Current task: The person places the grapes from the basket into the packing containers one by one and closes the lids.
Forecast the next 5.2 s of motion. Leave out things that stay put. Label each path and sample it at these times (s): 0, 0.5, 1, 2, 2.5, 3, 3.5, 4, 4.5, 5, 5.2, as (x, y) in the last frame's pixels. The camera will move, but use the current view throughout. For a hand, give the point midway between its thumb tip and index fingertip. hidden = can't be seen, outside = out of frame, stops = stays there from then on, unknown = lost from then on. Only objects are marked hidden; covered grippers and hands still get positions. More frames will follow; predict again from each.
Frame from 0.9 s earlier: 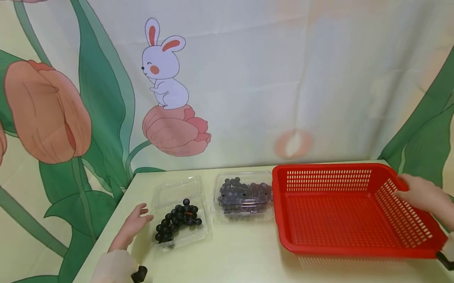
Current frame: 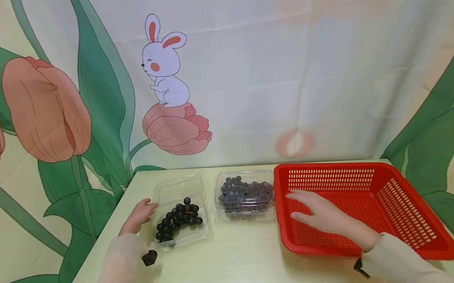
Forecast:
left hand: (157, 195) (155, 192) (154, 190) (149, 194) (153, 198) (154, 203) (155, 206) (155, 206) (155, 206) (155, 209) (155, 210)
right hand: (277, 200) (244, 222) (236, 230) (225, 226) (218, 219) (213, 212) (211, 211) (205, 208) stops

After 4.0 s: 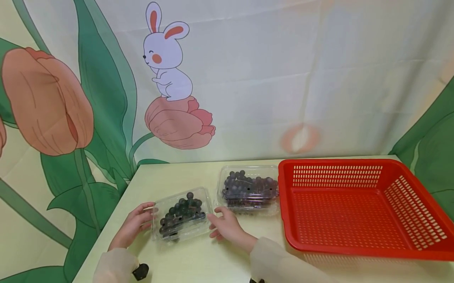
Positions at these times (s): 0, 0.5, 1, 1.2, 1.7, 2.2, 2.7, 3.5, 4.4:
left hand: (158, 200) (158, 200) (158, 203) (158, 204) (156, 209) (156, 210) (156, 211) (157, 211) (157, 203)

